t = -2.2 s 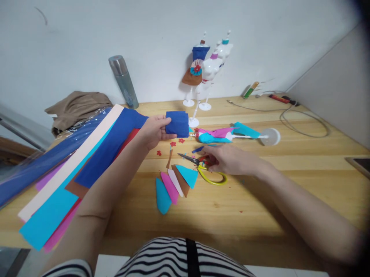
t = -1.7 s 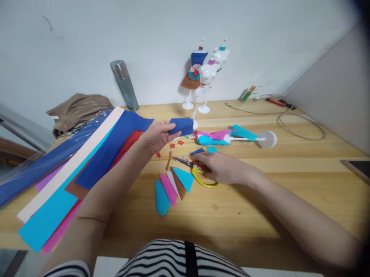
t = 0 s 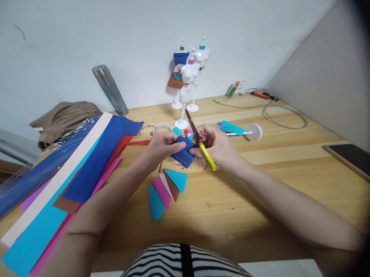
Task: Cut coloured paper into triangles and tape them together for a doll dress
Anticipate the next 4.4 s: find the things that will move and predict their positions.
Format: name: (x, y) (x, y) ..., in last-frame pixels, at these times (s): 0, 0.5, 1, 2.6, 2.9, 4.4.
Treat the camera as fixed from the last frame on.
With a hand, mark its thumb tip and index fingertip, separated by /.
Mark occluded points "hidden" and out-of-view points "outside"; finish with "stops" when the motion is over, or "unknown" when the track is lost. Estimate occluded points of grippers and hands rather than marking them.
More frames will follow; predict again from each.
small dark blue paper piece: (183, 152) (183, 152) (177, 147) (164, 134) (164, 134) (167, 135)
scissors with yellow and red handles: (201, 140) (200, 137) (194, 130) hidden (202, 140) (198, 143)
left hand: (191, 143)/(182, 145) (187, 139)/(179, 143) (176, 132)/(172, 142) (170, 124)/(167, 128) (170, 125)/(167, 131) (171, 128)/(171, 131)

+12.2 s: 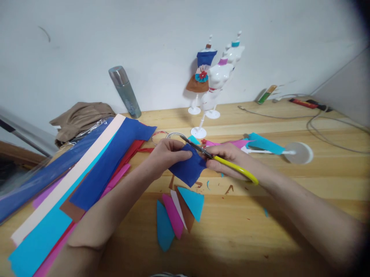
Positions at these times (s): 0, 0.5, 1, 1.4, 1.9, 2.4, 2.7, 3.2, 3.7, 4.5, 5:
small dark blue paper piece: (188, 165) (157, 140) (183, 153) (183, 143) (188, 142) (186, 142) (192, 137) (187, 137) (189, 142) (181, 145) (182, 148)
scissors with yellow and red handles: (216, 158) (226, 183) (225, 190) stops
left hand: (197, 156)/(193, 160) (158, 128)/(160, 134) (194, 146)/(186, 147) (198, 152)/(188, 146) (193, 144)/(185, 151) (187, 136)/(182, 148) (176, 122)/(179, 124) (182, 132)/(177, 138) (179, 132)/(177, 134) (168, 112)/(177, 129) (190, 142)/(181, 145)
right hand: (201, 167)/(211, 169) (222, 190)/(221, 172) unknown

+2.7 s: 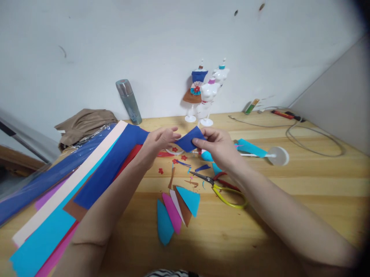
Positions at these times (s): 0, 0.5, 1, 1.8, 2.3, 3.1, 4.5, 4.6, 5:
small dark blue paper piece: (190, 140) (185, 140) (187, 144) (180, 147) (181, 150) (177, 150) (185, 147) (189, 149) (187, 152)
left hand: (176, 127)/(178, 130) (182, 136)/(177, 141) (179, 135)/(177, 137) (170, 119)/(177, 134) (187, 144)/(180, 147) (185, 139)/(176, 145) (188, 145)/(179, 153) (192, 147)/(180, 155) (189, 142)/(179, 152)
right hand: (187, 141)/(192, 142) (186, 141)/(190, 139) (191, 142)/(190, 137) (189, 149)/(186, 150) (183, 147)/(181, 150) (178, 148)/(194, 162) (187, 142)/(187, 137) (183, 146)/(187, 144) (185, 139)/(189, 152)

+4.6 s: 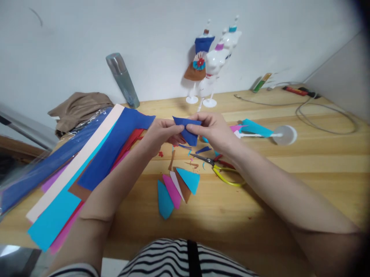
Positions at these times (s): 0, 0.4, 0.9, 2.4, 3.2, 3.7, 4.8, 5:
small dark blue paper piece: (188, 130) (187, 134) (185, 130) (182, 117) (181, 119) (185, 126) (185, 133) (185, 136)
left hand: (192, 128)/(180, 137) (189, 122)/(178, 134) (182, 120)/(176, 130) (176, 108)/(174, 118) (184, 115)/(174, 131) (184, 115)/(172, 133) (189, 115)/(174, 133) (189, 119)/(174, 135)
right hand: (183, 127)/(187, 125) (185, 118)/(189, 134) (184, 123)/(191, 119) (178, 129)/(186, 135) (176, 130)/(182, 134) (178, 128)/(182, 130) (179, 126)/(186, 132) (178, 130)/(188, 138)

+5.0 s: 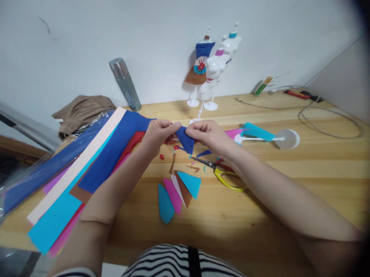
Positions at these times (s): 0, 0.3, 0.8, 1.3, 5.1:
small dark blue paper piece: (186, 138) (195, 167) (196, 172) (198, 178) (196, 178)
left hand: (189, 122)/(175, 137) (182, 138)/(172, 145) (179, 142)/(172, 149) (179, 148)/(174, 155) (154, 129)/(152, 135)
right hand: (179, 133)/(189, 140) (189, 165)/(201, 165) (195, 169)/(203, 171) (200, 176)/(204, 178) unknown

